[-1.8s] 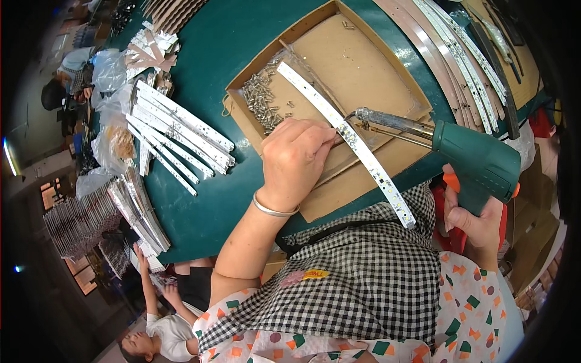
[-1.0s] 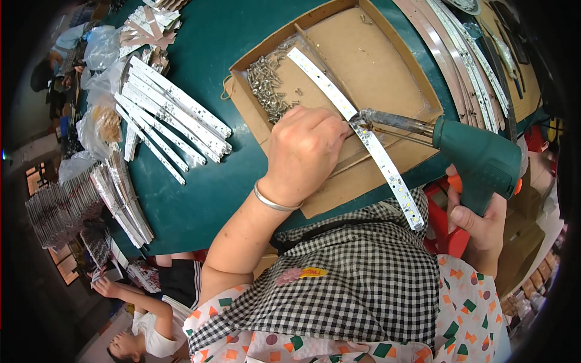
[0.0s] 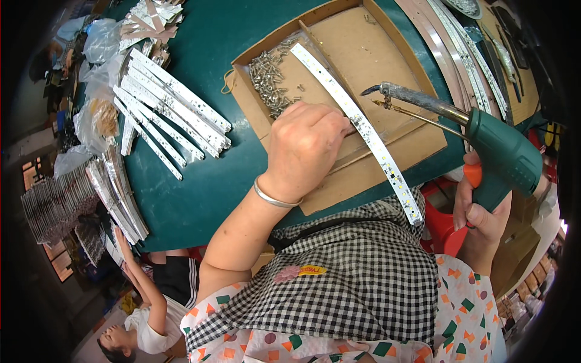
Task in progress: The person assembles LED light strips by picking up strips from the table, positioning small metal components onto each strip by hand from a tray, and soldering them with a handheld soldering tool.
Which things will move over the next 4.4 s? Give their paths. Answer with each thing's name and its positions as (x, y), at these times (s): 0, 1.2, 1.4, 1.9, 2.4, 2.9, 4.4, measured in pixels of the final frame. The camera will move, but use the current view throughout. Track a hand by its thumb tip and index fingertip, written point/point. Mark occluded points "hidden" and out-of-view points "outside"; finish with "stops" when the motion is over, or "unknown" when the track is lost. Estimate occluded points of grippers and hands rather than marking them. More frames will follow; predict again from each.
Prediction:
green soldering gun: (499, 147) (504, 103) (499, 87) (535, 143) (434, 140) (458, 135) (460, 148)
white LED strip: (363, 125) (215, 97) hidden hidden hidden hidden hidden
white LED strip: hidden hidden hidden hidden (352, 100) (351, 114) (352, 123)
left hand: (342, 126)/(339, 125) (283, 199)/(298, 176) (175, 162)/(180, 151) (178, 158)/(182, 144) (298, 85)/(298, 83) (333, 115)/(328, 102) (328, 119)/(336, 115)
right hand: (472, 209)/(469, 149) (489, 120)/(509, 106) (485, 110)/(500, 96) (494, 154)/(514, 130) (401, 184)/(418, 166) (418, 175)/(436, 155) (423, 186)/(434, 166)

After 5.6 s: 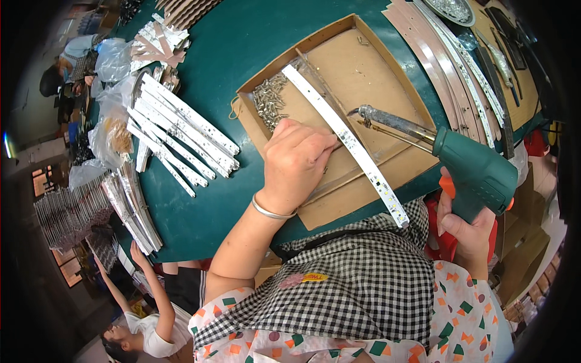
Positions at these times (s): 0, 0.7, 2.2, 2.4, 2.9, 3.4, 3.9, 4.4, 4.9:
green soldering gun: (472, 165) (468, 163) (467, 166) (468, 166) (468, 166) (473, 163) (404, 146) (409, 144) (438, 144)
small metal component: hidden hidden hidden hidden hidden hidden (379, 196) (362, 171) (348, 150)
left hand: (331, 144)/(331, 140) (326, 138)/(329, 138) (330, 139)/(335, 140) (328, 140)/(335, 140) (329, 138)/(336, 139) (334, 148)/(342, 148) (360, 214)/(371, 200) (373, 207)/(367, 194) (337, 159)/(333, 153)
right hand: (439, 221)/(452, 163) (438, 222)/(448, 173) (440, 223)/(453, 167) (440, 223)/(452, 168) (441, 222)/(451, 168) (445, 220)/(454, 164) (381, 206)/(388, 178) (384, 197)/(387, 174) (403, 184)/(410, 169)

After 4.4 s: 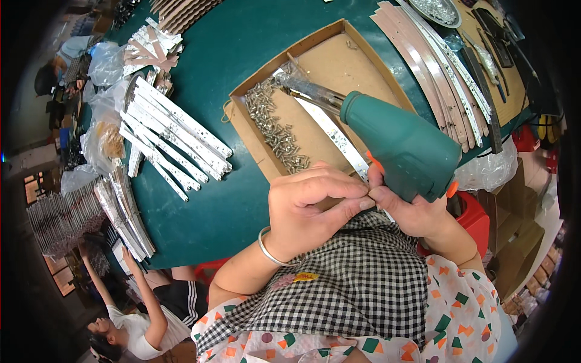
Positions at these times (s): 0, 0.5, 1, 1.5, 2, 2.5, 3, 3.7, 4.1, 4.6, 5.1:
green soldering gun: (398, 141) (425, 141) (433, 143) (436, 145) (464, 149) (462, 155) (449, 157) (449, 153) (471, 137) (454, 148) (486, 135)
small metal component: (353, 169) (339, 150) (327, 135) (328, 137) (330, 137) (329, 136) (332, 133) (333, 134) (332, 133) (332, 133) hidden
left hand: (364, 203)/(359, 190) (328, 159)/(324, 153) (318, 140)/(317, 132) (320, 141)/(316, 134) (323, 140)/(325, 134) stops
right hand: (375, 193)/(377, 171) (393, 180)/(399, 165) (401, 189)/(408, 149) (402, 194)/(412, 151) (431, 200)/(445, 146) (437, 210)/(446, 158) (430, 207)/(434, 166) (429, 208)/(430, 170) (448, 195)/(448, 147) (432, 207)/(434, 162) (459, 198)/(456, 139)

